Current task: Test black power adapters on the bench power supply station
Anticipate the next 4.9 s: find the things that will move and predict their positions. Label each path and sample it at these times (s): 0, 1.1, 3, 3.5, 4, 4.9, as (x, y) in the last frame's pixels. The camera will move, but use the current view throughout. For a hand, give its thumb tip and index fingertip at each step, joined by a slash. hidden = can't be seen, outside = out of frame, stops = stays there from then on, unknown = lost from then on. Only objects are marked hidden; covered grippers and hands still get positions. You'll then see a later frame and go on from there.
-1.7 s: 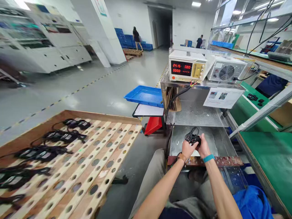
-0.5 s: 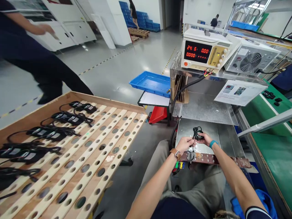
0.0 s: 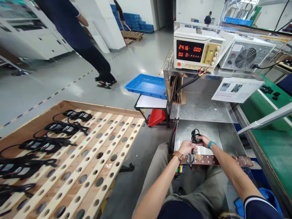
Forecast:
black cylindrical unit with cable: (196, 137) (195, 138) (195, 137) (192, 136) (193, 138) (199, 143)

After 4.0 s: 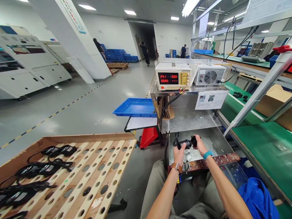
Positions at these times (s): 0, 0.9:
left hand: (185, 143)/(182, 142) (190, 147)/(189, 145)

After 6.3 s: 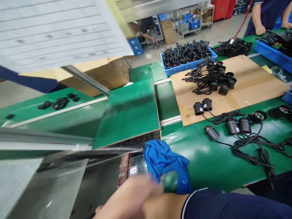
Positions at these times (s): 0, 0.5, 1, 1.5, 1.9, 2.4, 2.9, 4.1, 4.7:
black cylindrical unit with cable: (212, 133) (213, 138) outside outside outside outside outside outside outside

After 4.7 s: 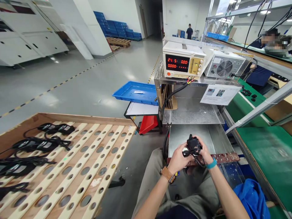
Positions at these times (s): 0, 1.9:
black cylindrical unit with cable: (193, 147) (191, 141)
left hand: (193, 156)/(190, 145) (191, 148)/(188, 151)

